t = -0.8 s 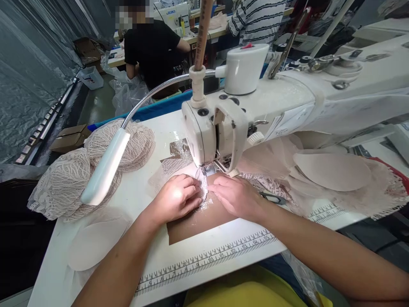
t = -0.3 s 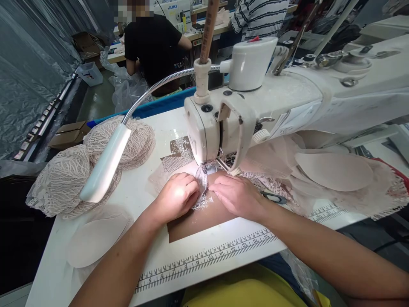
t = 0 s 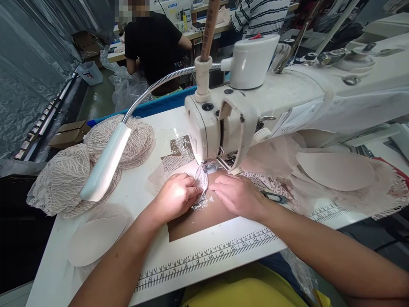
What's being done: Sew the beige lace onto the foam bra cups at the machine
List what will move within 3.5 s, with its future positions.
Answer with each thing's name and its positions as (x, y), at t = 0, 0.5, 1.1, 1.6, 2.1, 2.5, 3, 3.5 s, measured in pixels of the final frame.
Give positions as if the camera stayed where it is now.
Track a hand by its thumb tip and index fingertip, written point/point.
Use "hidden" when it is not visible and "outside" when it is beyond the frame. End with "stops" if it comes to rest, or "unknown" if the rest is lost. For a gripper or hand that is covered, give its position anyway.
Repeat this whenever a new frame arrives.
beige lace and foam bra cup piece: (187, 172) (186, 173) (185, 172) (186, 173) (184, 170) (183, 168) (180, 168) (179, 170)
left hand: (202, 192)/(202, 193) (203, 197)/(205, 197) (202, 196)/(201, 194) (207, 194)/(207, 189) (206, 193)/(209, 184) (205, 191)/(208, 178) (202, 191)/(205, 179) (205, 190)/(208, 186)
right hand: (219, 189)/(210, 190) (216, 190)/(207, 189) (216, 192)/(207, 191) (219, 192)/(214, 195) (218, 192)/(212, 194) (219, 188)/(212, 188) (218, 180)/(209, 174) (220, 187)/(212, 186)

